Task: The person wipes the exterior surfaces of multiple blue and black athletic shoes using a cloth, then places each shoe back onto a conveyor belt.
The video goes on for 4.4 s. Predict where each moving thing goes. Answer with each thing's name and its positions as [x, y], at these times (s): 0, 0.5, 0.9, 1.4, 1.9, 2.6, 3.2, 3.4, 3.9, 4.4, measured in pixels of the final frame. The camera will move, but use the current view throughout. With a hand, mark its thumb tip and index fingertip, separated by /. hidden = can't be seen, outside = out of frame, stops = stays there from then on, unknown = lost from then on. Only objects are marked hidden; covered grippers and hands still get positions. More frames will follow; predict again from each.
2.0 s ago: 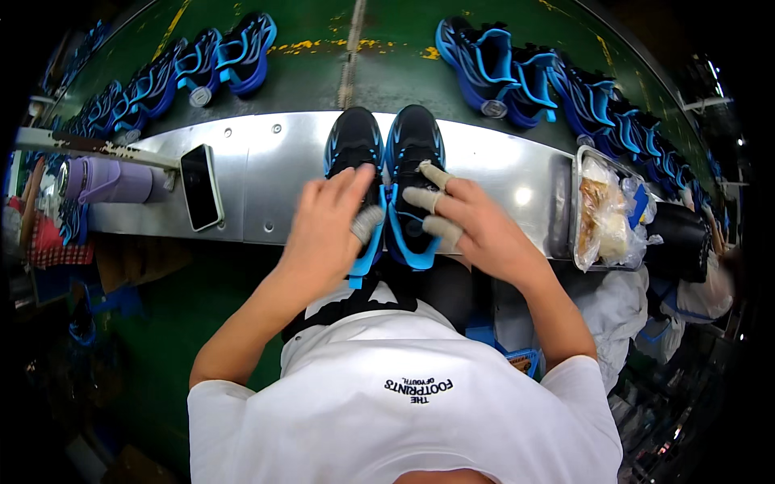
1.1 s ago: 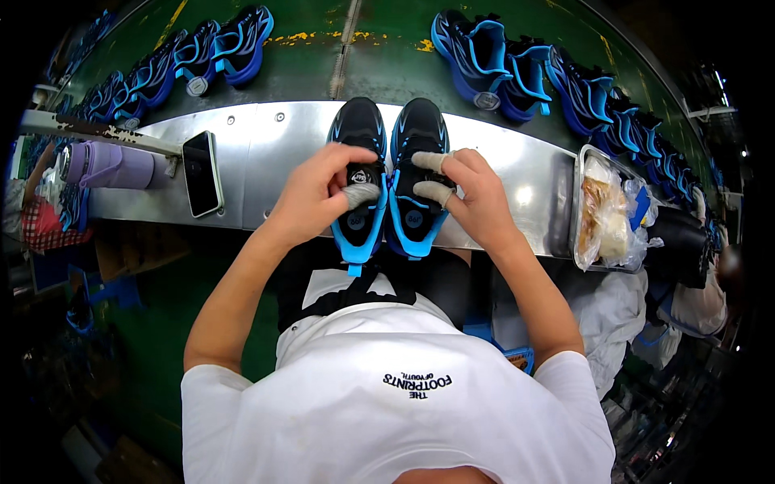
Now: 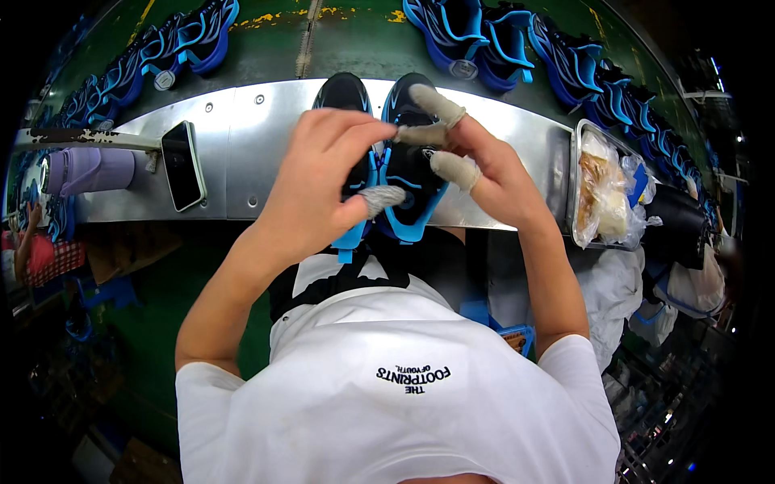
left hand: [380, 177]/[389, 129] [414, 184]/[404, 170] [324, 150]/[327, 102] [336, 177]/[357, 151] [345, 181]/[357, 150] [409, 201]/[424, 198] [410, 200]/[426, 194] [415, 204]/[429, 199] [411, 199]/[424, 195] [417, 216]/[425, 219]
right hand: [425, 168]/[414, 104] [481, 184]/[390, 122] [466, 146]/[453, 89] [419, 180]/[402, 141] [411, 178]/[398, 131] [420, 181]/[402, 136] [422, 178]/[401, 146] [415, 165]/[400, 135] [410, 179]/[412, 146] [447, 155]/[450, 123]

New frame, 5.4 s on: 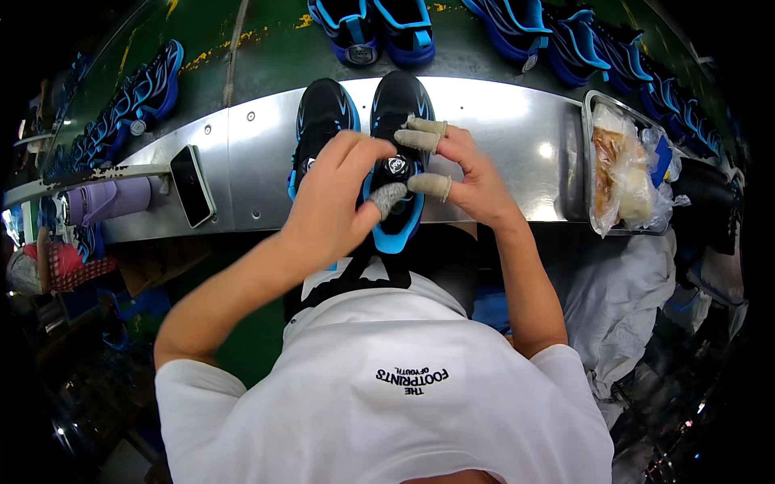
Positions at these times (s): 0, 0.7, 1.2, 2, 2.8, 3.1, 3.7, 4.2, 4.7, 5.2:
black and blue athletic shoe: [325, 157] [325, 157] [325, 168] [308, 171] [275, 185] [260, 183] [126, 115] stops
black and blue athletic shoe: [397, 161] [395, 163] [393, 161] [386, 161] [388, 155] [344, 177] [165, 75] stops
black and blue athletic shoe: [345, 25] [345, 25] [345, 25] [345, 25] [345, 25] [345, 25] [297, 23] [292, 145] [310, 173] [315, 170]
black and blue athletic shoe: [406, 28] [406, 28] [406, 28] [406, 28] [406, 28] [406, 28] [406, 28] [322, 115] [349, 160] [344, 161]
left hand: [381, 196]/[390, 163] [379, 222]/[384, 194] [334, 176]/[337, 138] [336, 175]/[328, 141] [361, 265]/[370, 227] [353, 239]/[345, 202] [290, 38]/[288, 26] [318, 206]/[319, 188] [314, 172]/[311, 137] [321, 184]/[336, 149]
right hand: [414, 189]/[404, 138] [406, 182]/[403, 151] [411, 140]/[399, 122] [391, 144]/[379, 133] [316, 181]/[307, 158] [352, 146]/[339, 114] [382, 62]/[372, 19] [386, 178]/[367, 156] [410, 146]/[371, 109] [394, 151]/[360, 112]

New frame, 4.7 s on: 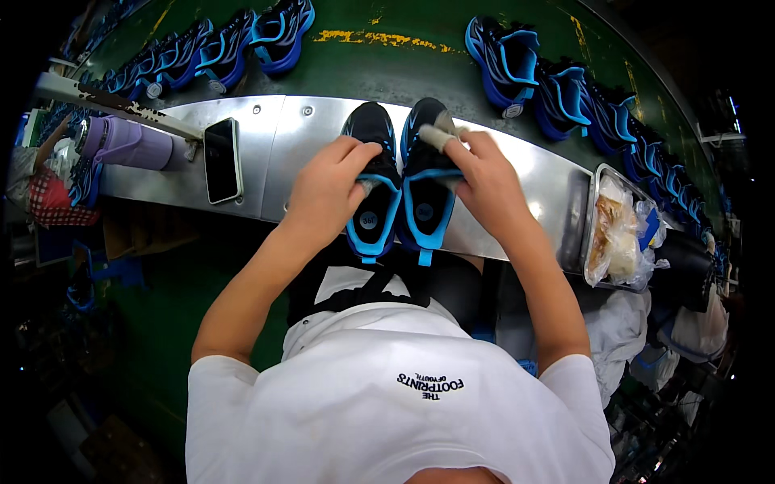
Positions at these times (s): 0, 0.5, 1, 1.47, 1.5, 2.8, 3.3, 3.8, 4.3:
left hand: [366, 182]/[375, 148] [365, 195]/[391, 166] [368, 203]/[391, 185] [373, 210]/[391, 179] [371, 210]/[391, 179] [367, 192]/[387, 163] [357, 201]/[391, 169] [377, 183]/[381, 162] [434, 207]/[448, 203]
right hand: [455, 180]/[435, 139] [442, 181]/[423, 139] [442, 196]/[426, 169] [410, 216]/[414, 170] [411, 218]/[413, 172] [429, 192]/[423, 161] [431, 192]/[420, 155] [429, 193]/[421, 164] [441, 190]/[426, 147]

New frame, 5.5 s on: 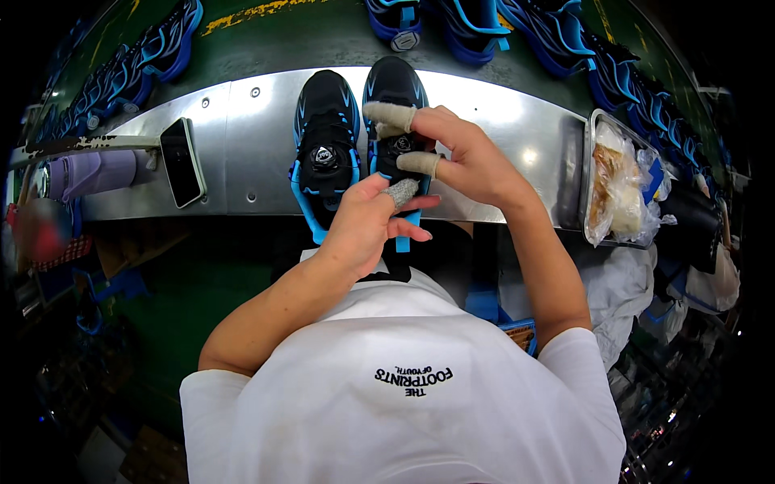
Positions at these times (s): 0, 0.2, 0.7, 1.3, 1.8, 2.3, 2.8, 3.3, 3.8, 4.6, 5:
black and blue athletic shoe: [326, 155] [326, 155] [326, 155] [333, 161] [335, 161] [334, 162] [327, 164] [330, 146] [197, 18] [171, 38] [171, 38]
black and blue athletic shoe: [396, 145] [400, 144] [400, 143] [398, 147] [392, 146] [387, 148] [386, 151] [388, 146] outside [228, 9] [228, 9]
black and blue athletic shoe: [395, 17] [395, 17] [395, 17] [395, 17] [395, 17] [395, 17] [395, 17] [395, 17] [395, 17] [334, 125] [346, 136]
black and blue athletic shoe: [472, 28] [472, 28] [472, 28] [472, 28] [472, 28] [472, 28] [472, 28] [472, 28] [472, 28] [408, 131] [416, 145]
left hand: [406, 185]/[424, 177] [407, 189]/[425, 177] [351, 175]/[356, 141] [336, 187]/[351, 151] [344, 176]/[341, 134] [359, 174]/[347, 138] [332, 179]/[342, 150] [390, 228]/[377, 198] [261, 7]/outside [349, 215]/[344, 191] [359, 135]/[379, 99]
right hand: [398, 162]/[385, 124] [401, 154]/[383, 114] [427, 132]/[434, 90] [445, 111]/[435, 90] [435, 114]/[422, 94] [422, 117]/[408, 98] [434, 129]/[422, 105] [421, 143]/[408, 111] [452, 53]/[447, 24] [433, 223]/[423, 196] [430, 120]/[423, 93]

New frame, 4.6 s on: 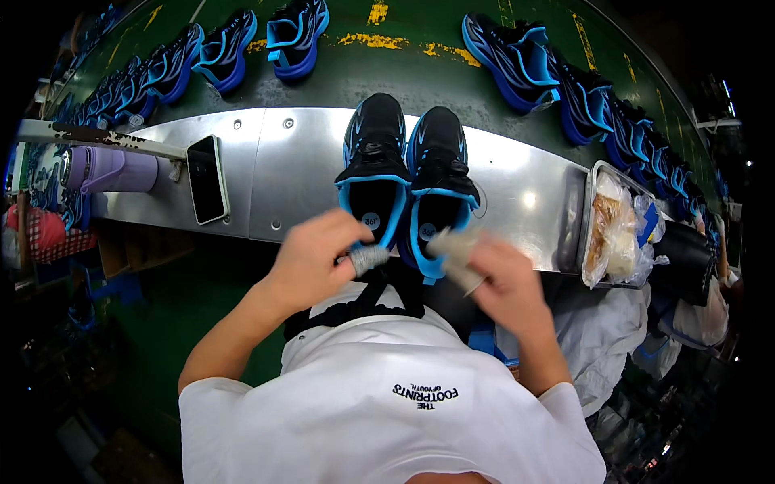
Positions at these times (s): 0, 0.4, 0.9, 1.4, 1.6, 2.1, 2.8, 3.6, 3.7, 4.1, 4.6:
black and blue athletic shoe: [438, 191] [440, 198] [440, 199] [440, 198] [436, 203] [438, 206] [443, 209] [455, 209] [457, 213] [458, 214] [462, 208]
left hand: [368, 258]/[365, 236] [382, 183]/[404, 152] [376, 208]/[399, 196] [385, 214]/[394, 168] [384, 196]/[389, 171] [376, 210]/[393, 180] [398, 197]/[405, 179] [375, 202]/[394, 172] [372, 209]/[390, 179] [379, 207]/[392, 175] [452, 262]/[453, 256]
right hand: [447, 270]/[440, 246] [449, 175]/[445, 149] [464, 236]/[442, 204] [435, 235]/[426, 201] [449, 233]/[441, 195] [443, 237]/[448, 182] [472, 223]/[459, 202] [457, 220]/[455, 191] [455, 233]/[450, 199] [457, 237]/[448, 202] [457, 222]/[451, 180]

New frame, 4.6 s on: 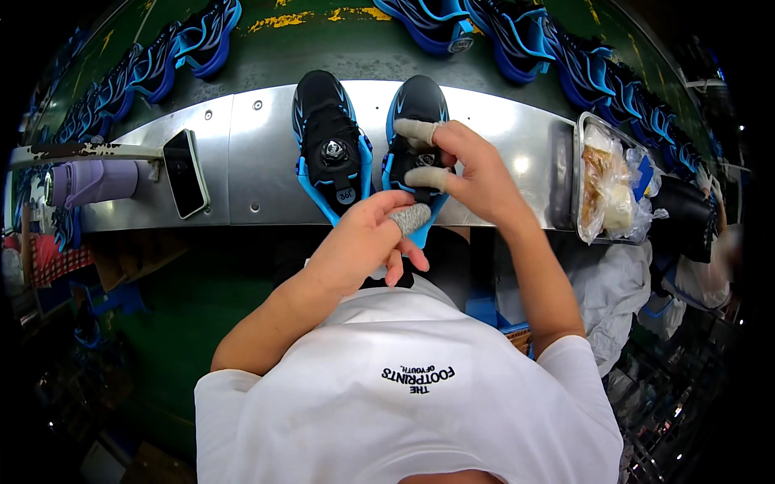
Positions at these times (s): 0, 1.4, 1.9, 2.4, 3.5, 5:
black and blue athletic shoe: [415, 157] [421, 164] [421, 162] [419, 167] [414, 170] [402, 170]
left hand: [417, 217]/[421, 212] [419, 205]/[434, 201] [421, 208]/[436, 203] [337, 170]/[355, 135] [343, 171]/[348, 135] [294, 169]/[298, 157]
right hand: [418, 175]/[406, 133] [425, 178]/[415, 137] [421, 182]/[409, 149] [454, 144]/[441, 123] [448, 142]/[431, 123] [350, 159]/[318, 126]

